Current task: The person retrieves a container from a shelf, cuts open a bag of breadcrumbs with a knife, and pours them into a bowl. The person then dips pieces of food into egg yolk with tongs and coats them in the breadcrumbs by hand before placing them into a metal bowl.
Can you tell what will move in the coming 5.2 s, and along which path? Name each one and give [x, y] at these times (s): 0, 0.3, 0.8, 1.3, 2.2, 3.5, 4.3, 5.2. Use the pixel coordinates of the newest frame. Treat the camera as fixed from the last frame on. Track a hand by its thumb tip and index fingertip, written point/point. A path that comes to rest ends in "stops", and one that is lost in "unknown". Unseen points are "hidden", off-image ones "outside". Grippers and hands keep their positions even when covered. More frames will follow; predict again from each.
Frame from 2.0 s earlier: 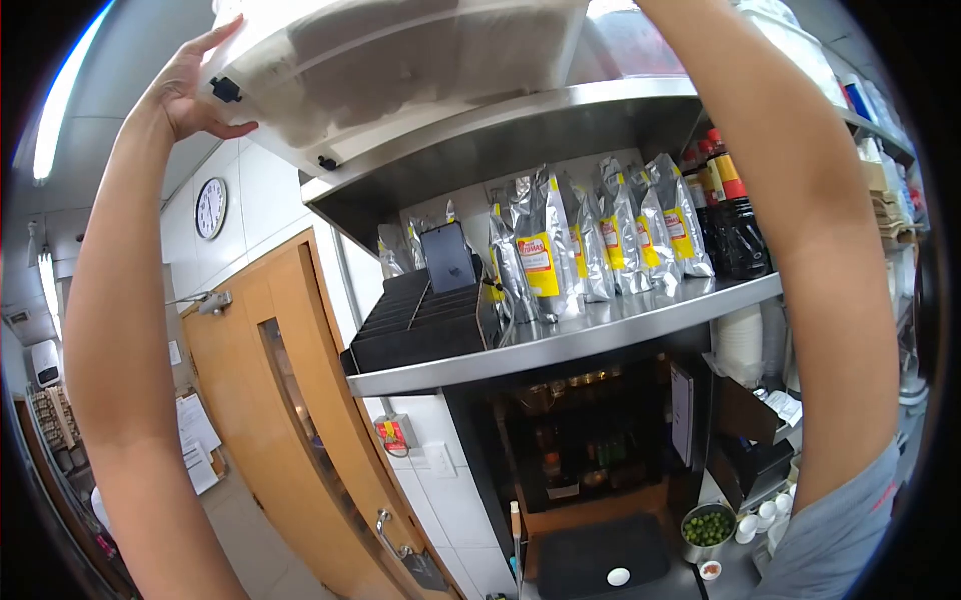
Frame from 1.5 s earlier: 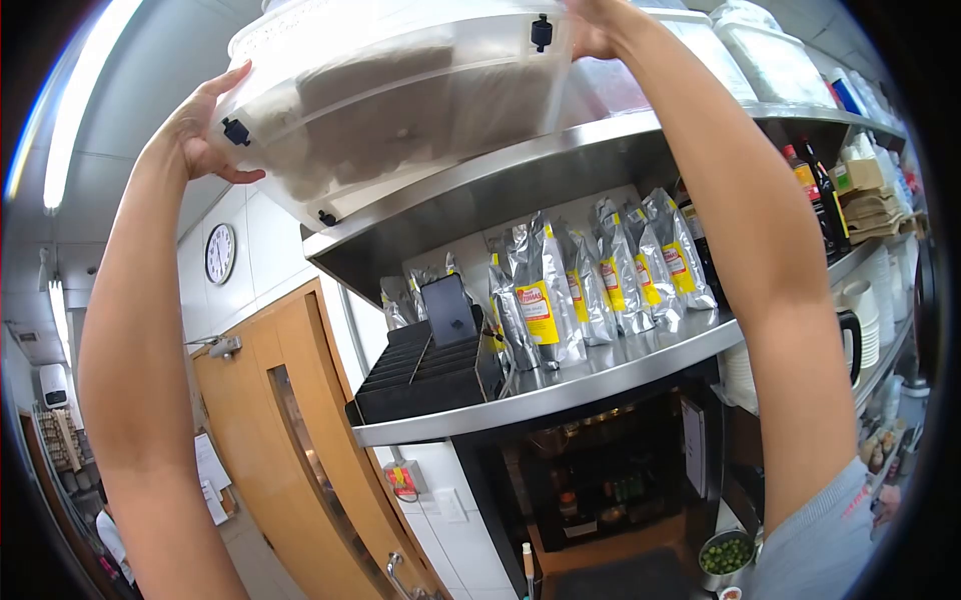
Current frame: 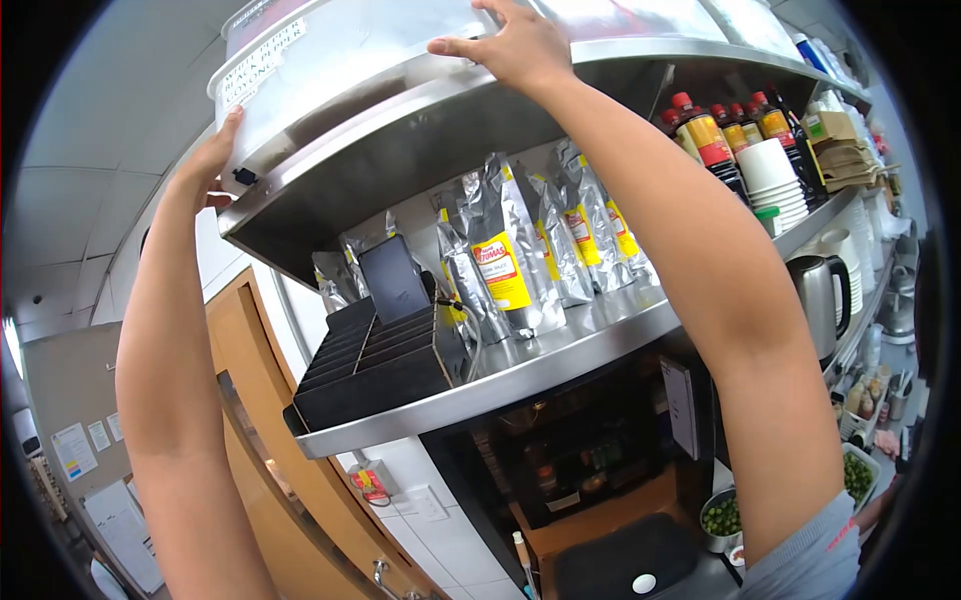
large translucent storage bin stack: [353, 72] [348, 84] [352, 53] [341, 54] hidden hidden hidden hidden
left hand: [242, 99]/[239, 138] [249, 105]/[238, 149] [265, 122]/[241, 111] [283, 169]/[261, 125] unknown
right hand: [437, 41]/outside [447, 57]/[491, 13] [444, 56]/[493, 14] [466, 50]/[500, 21] unknown

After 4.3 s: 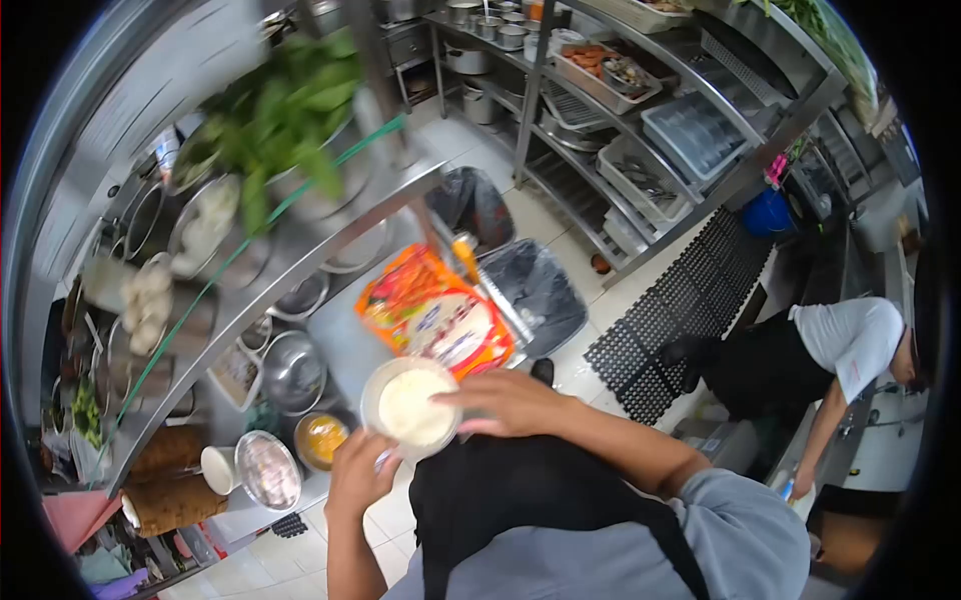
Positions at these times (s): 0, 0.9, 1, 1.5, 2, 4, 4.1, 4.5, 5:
round plastic tub with old crumbs: [410, 406] [532, 303] [529, 301] [543, 315] [532, 299] hidden hidden hidden hidden
left hand: [400, 451]/[394, 442] [511, 420]/[492, 392] [512, 429]/[492, 403] [516, 437]/[503, 416] [505, 463]/[493, 446] unknown
right hand: [471, 422]/[450, 393] [550, 298]/[547, 306] [550, 299]/[545, 307] [559, 307]/[556, 316] [543, 299]/[545, 303] unknown

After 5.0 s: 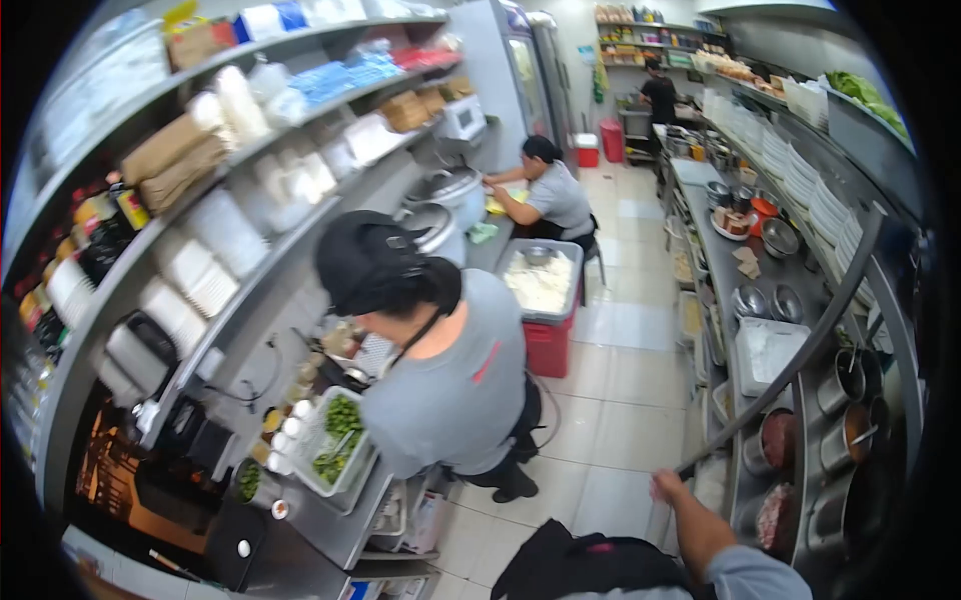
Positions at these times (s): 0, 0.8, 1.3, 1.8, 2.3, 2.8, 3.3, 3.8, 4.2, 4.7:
clear round plastic bowl: hidden hidden hidden hidden hidden hidden hidden [336, 135] [543, 170] [686, 268]
left hand: [455, 585]/[455, 588] [540, 447]/[542, 453] [506, 234]/[499, 238] [279, 168]/[264, 171] [253, 189]/[224, 198] [247, 172]/[219, 182] [257, 164]/[232, 163] [346, 138]/[328, 132] [558, 200]/[530, 189] [722, 300]/[671, 317]
right hand: [652, 473]/[651, 475] [685, 379]/[685, 385] [610, 272]/[609, 273] [601, 258]/[599, 259] [506, 199]/[506, 198] [505, 201]/[505, 201] [506, 200]/[507, 202] [510, 200]/[510, 202] [503, 217]/[500, 220] [611, 418]/[610, 426]

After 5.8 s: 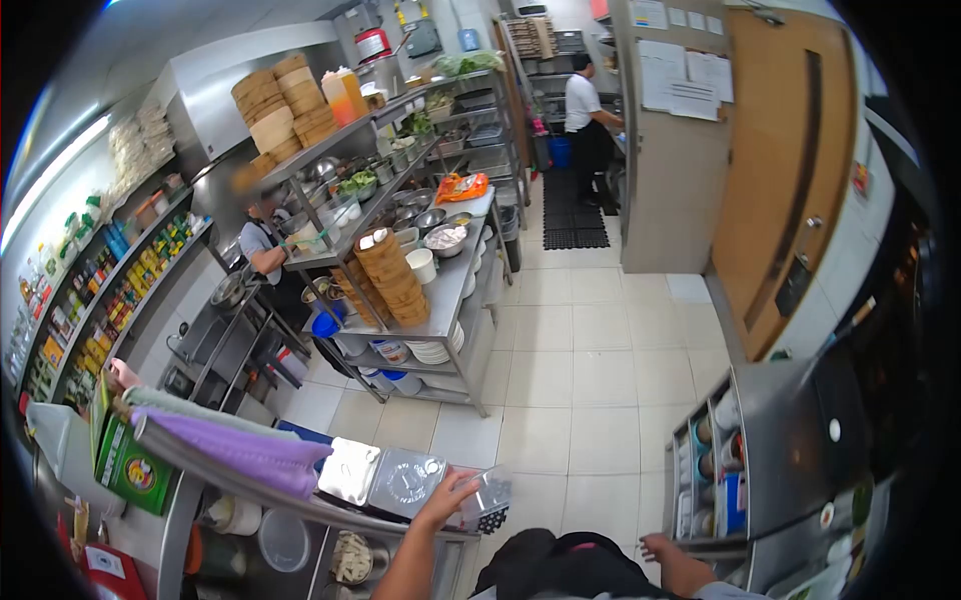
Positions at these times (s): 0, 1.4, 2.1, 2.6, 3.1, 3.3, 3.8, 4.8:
clear round plastic bowl: [480, 492] [491, 192] [440, 199] stops
knife with yellow handle: hidden [454, 178] [454, 178] [454, 178] [457, 171] [463, 145] [462, 161] [438, 212]
left hand: [475, 483]/[472, 471] [472, 200]/[489, 210] [435, 212]/[440, 214] [441, 198]/[443, 199] [460, 173]/[461, 174] [471, 158]/[476, 162] [468, 156]/[468, 159] [448, 208]/[448, 211]
right hand: [637, 537]/[637, 537] [592, 233]/[593, 238] [468, 170]/[468, 173] [463, 173]/[465, 174] [457, 172]/[454, 170] [464, 147]/[462, 143] [471, 140]/[466, 139] [448, 163]/[445, 166]

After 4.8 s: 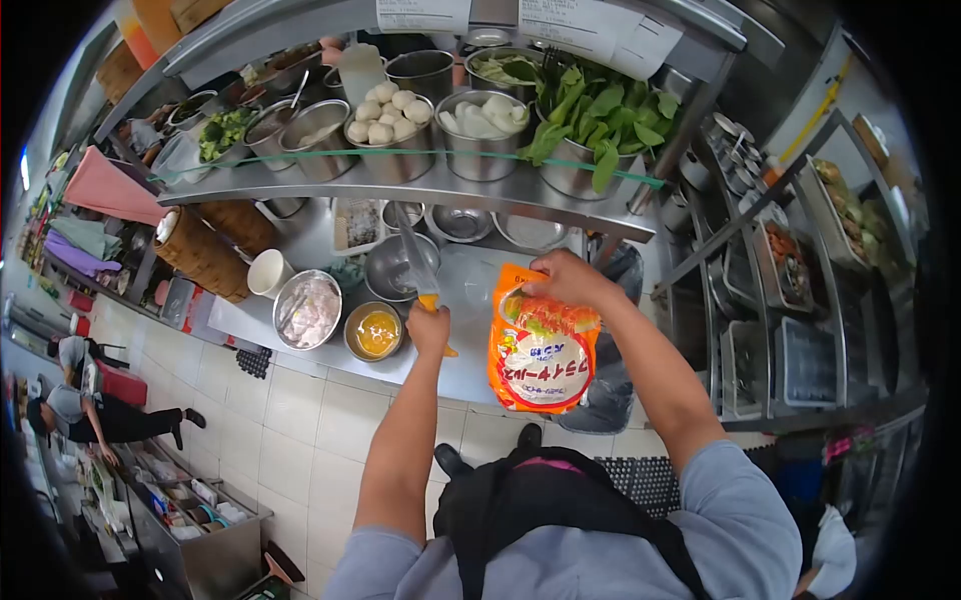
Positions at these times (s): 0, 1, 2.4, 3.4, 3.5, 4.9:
orange bag of breadcrumbs: [542, 340] [525, 352] [545, 350] [538, 379] [544, 380] [535, 359]
knife with yellow handle: [423, 282] [427, 366] [446, 412] [606, 327] [599, 324] [596, 339]
left hand: [440, 302]/[430, 304] [422, 390]/[421, 389] [430, 437]/[439, 444] [615, 319]/[595, 320] [618, 316]/[600, 317] [522, 324]/[511, 318]
right hand: [530, 285]/[534, 276] [488, 284]/[491, 274] [516, 271]/[516, 258] [505, 388]/[506, 376] [506, 383]/[507, 372] [514, 321]/[518, 313]

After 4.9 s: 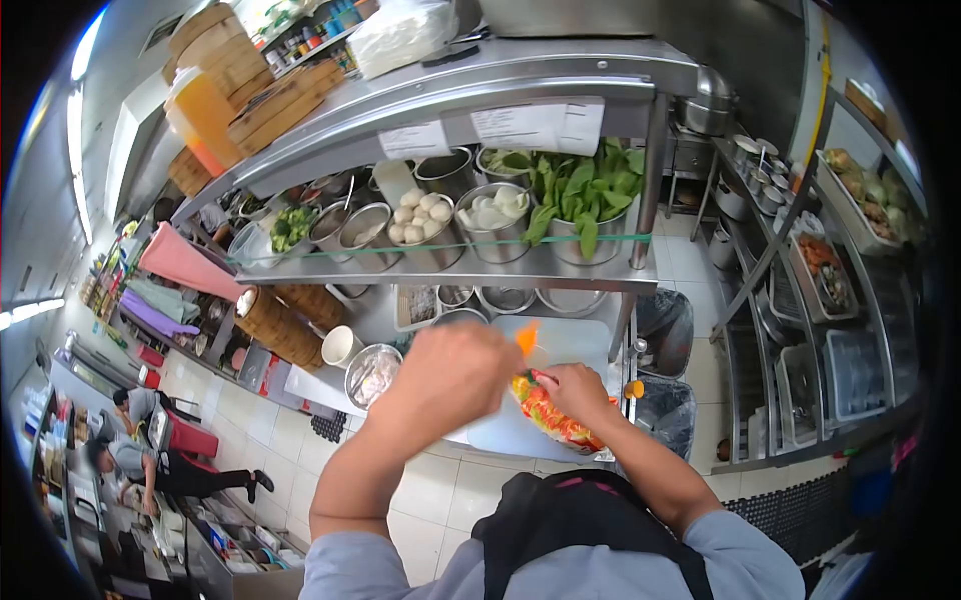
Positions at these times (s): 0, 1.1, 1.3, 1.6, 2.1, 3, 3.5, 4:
clear round plastic bowl: hidden [523, 347] [523, 347] [523, 347] [523, 347] [523, 347] [532, 353] [526, 374]
orange bag of breadcrumbs: [553, 408] [562, 391] [554, 394] [553, 398] [541, 413] [465, 413] [446, 421] [478, 430]
orange bag corner piece: hidden [627, 352] [700, 370] [676, 425] hidden hidden hidden hidden
left hand: [506, 375]/[500, 371] [569, 429]/[563, 404] [554, 429]/[554, 412] [541, 433]/[543, 421] [504, 430]/[512, 417] [428, 425]/[431, 415] [407, 442]/[409, 433] [442, 426]/[447, 420]
right hand: [542, 378]/[548, 372] [627, 348]/[623, 352] [704, 366]/[696, 370] [674, 419]/[679, 415] [624, 445]/[633, 439] [512, 450]/[503, 388] [541, 386]/[542, 375] [510, 454]/[501, 403]

